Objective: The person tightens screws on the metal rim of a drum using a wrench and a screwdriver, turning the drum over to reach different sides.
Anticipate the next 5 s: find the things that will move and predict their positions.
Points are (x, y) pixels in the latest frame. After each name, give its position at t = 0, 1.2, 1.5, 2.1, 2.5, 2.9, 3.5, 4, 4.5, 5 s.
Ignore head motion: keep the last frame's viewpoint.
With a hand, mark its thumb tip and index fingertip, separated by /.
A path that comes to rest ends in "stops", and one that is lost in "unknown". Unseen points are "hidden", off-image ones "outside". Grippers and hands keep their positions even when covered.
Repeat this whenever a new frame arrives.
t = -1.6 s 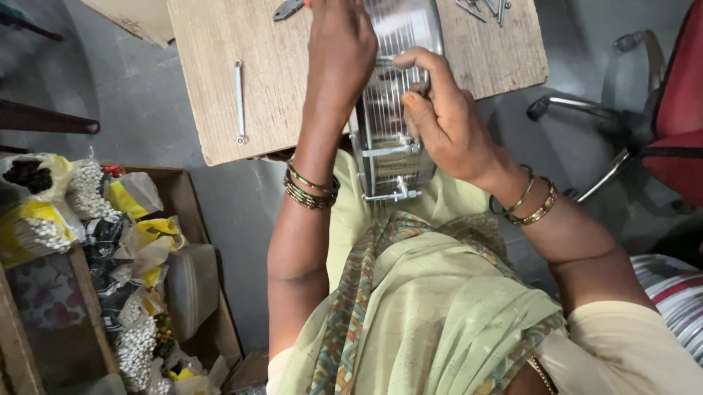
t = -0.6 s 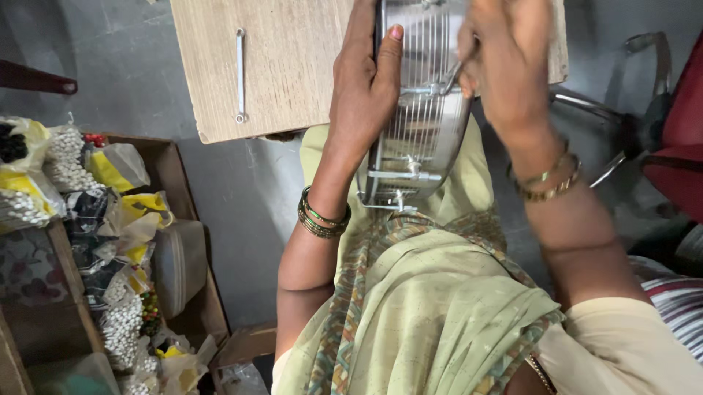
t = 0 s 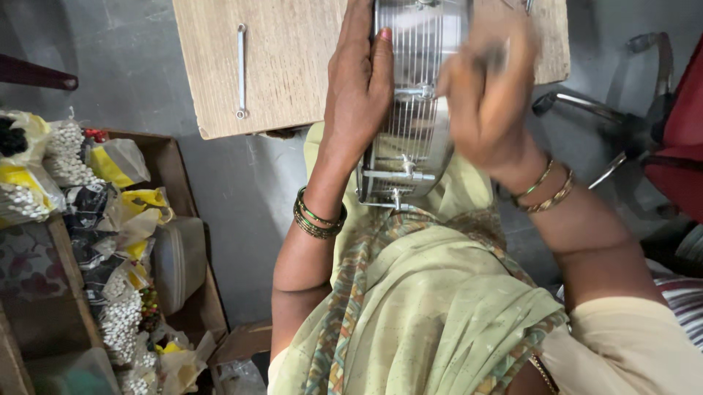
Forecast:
steel combination wrench: (472, 70) (470, 108) (464, 46) (445, 54) (477, 105) (508, 78) (512, 50) (444, 62) (471, 58) (478, 86)
right hand: (459, 67)/(475, 34) (461, 105)/(488, 84) outside (443, 11)/outside (461, 86)/(483, 43) (494, 74)/(541, 19) (506, 32)/outside (435, 25)/outside (462, 46)/outside (488, 56)/(513, 18)

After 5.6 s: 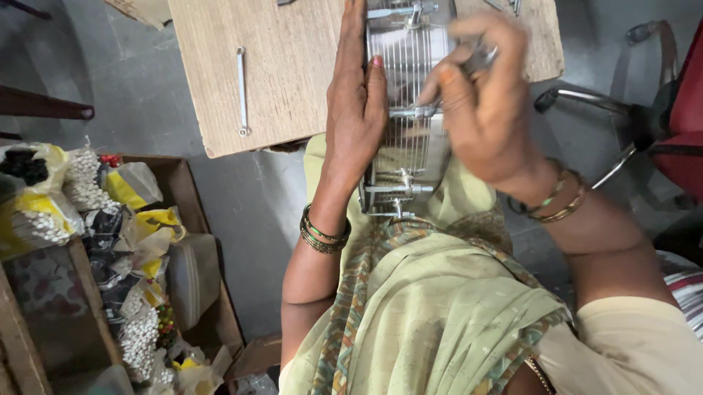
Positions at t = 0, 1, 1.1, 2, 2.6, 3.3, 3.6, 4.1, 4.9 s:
shiny steel drum: (409, 105) (394, 110) (378, 111) (402, 82) (368, 56) (384, 60) (392, 64) (402, 58) (407, 65)
steel combination wrench: (461, 72) (465, 88) (452, 85) (436, 91) (411, 99) (439, 33) (500, 20) (501, 18) (477, 19)
left hand: (372, 64)/(358, 12) (353, 123)/(337, 68) (335, 130)/(315, 79) (374, 167)/(345, 133) (356, 124)/(313, 89) (324, 0)/outside outside outside (369, 20)/outside
right hand: (456, 53)/(477, 1) (458, 77)/(450, 79) (447, 78)/(433, 78) outside (402, 91)/(404, 88) (439, 39)/(420, 34) (495, 12)/(476, 8) (507, 6)/outside (476, 17)/(481, 10)

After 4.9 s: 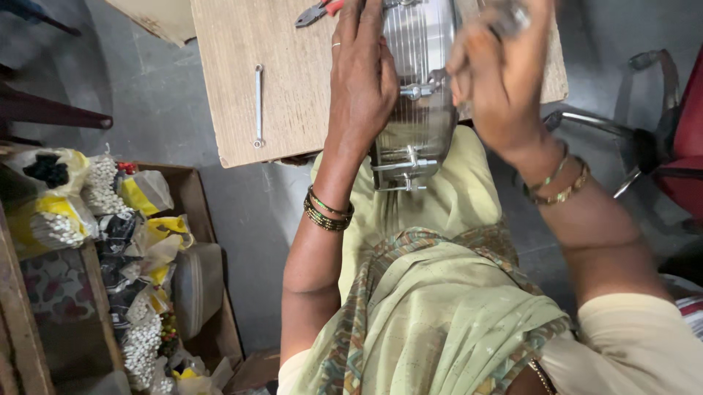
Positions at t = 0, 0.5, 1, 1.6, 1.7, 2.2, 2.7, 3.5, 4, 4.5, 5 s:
shiny steel drum: (411, 88) (415, 97) (411, 97) (413, 99) (416, 100) (412, 102) stops
steel combination wrench: (475, 46) (436, 60) (451, 70) (453, 89) (436, 67) (447, 106) (449, 116) (430, 69) (432, 64) (434, 67) (436, 127)
left hand: (377, 47)/outside (381, 64)/(385, 2) (379, 53)/outside (379, 62)/(381, 3) (379, 73)/(385, 15) (374, 69)/(377, 11) (373, 72)/(376, 12) (375, 77)/(380, 19) (373, 73)/(372, 16) stops
right hand: (473, 45)/(478, 38) (432, 19)/(429, 18) (450, 59)/(459, 34) (445, 77)/(460, 41) (436, 46)/(441, 2) (441, 83)/(452, 44) (441, 109)/(458, 76) (420, 64)/(426, 26) (451, 64)/(427, 5) (426, 49)/(433, 10) (440, 122)/(448, 106)

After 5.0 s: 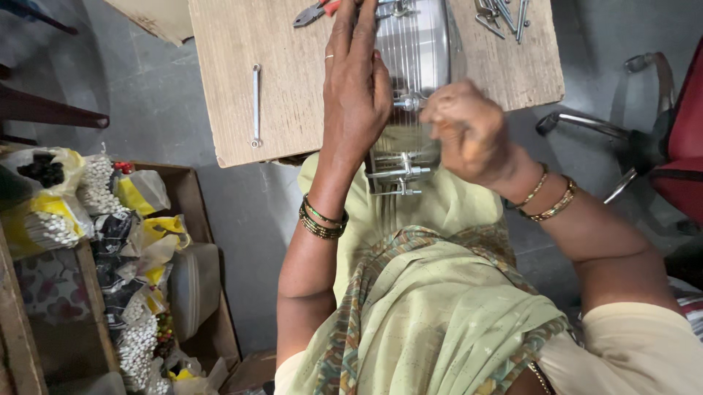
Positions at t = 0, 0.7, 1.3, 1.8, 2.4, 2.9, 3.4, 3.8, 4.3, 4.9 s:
steel combination wrench: (434, 116) (432, 121) (441, 120) (438, 57) (422, 65) (435, 69) (455, 112) (426, 61) (434, 103) (424, 66)
left hand: (370, 58)/(367, 2) (372, 64)/(370, 9) (372, 57)/(366, 7) (370, 64)/(363, 10) (376, 69)/(367, 11) (378, 64)/(369, 12) (381, 66)/(377, 7) (383, 65)/(384, 5) (378, 66)/(380, 8) (377, 73)/(380, 17)
right hand: (438, 111)/(446, 94) (437, 112)/(434, 108) (446, 111)/(460, 95) (437, 27)/(440, 32) (414, 26)/(416, 24) (432, 65)/(435, 36) (453, 95)/(464, 79) (418, 32)/outside (428, 98)/(435, 85) (417, 43)/(414, 16)

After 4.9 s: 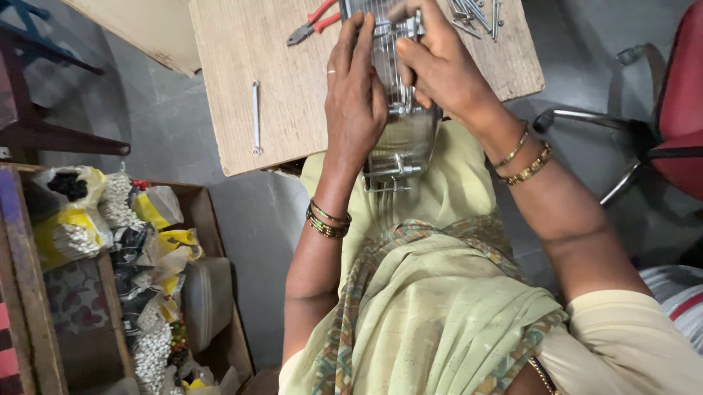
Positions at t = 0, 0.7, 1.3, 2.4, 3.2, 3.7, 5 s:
shiny steel drum: (395, 92) (397, 102) (396, 97) (395, 97) (394, 119) stops
steel combination wrench: (411, 66) (428, 136) (447, 77) (473, 96) (420, 66) (430, 80) (413, 85)
left hand: (367, 76)/(366, 23) (358, 95)/(339, 44) (360, 87)/(330, 45) (369, 111)/(336, 74) (369, 160)/(338, 122) (373, 163)/(339, 125) (375, 170)/(340, 133)
right hand: (402, 45)/(398, 20) (424, 131)/(425, 132) (449, 61)/(464, 25) (475, 77)/(489, 52) (412, 28)/(416, 55) (417, 69)/(424, 33) (404, 58)/(403, 8)

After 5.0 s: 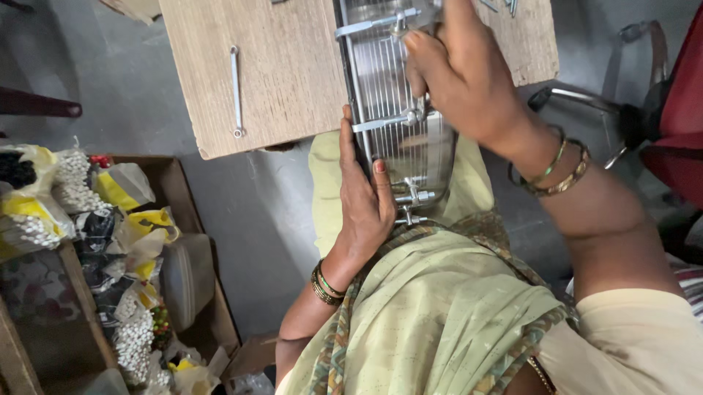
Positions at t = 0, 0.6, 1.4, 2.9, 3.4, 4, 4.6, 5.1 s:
shiny steel drum: (400, 110) (396, 112) (403, 113) (406, 117) (410, 116) (400, 113) (412, 120) (400, 120)
steel combination wrench: (423, 68) (432, 77) (435, 57) (443, 66) (457, 95) (439, 142) (455, 151) (419, 80)
left hand: (374, 160)/(337, 120) (370, 161)/(335, 120) (378, 165)/(344, 124) (382, 168)/(350, 126) (386, 163)/(353, 120) (375, 164)/(341, 123) (388, 176)/(357, 134) (375, 169)/(342, 129)
right hand: (415, 36)/outside (420, 58)/(418, 12) (433, 6)/(430, 35) (429, 29)/outside (453, 90)/(467, 46) (432, 128)/(442, 106) (453, 143)/(468, 124) (403, 57)/outside

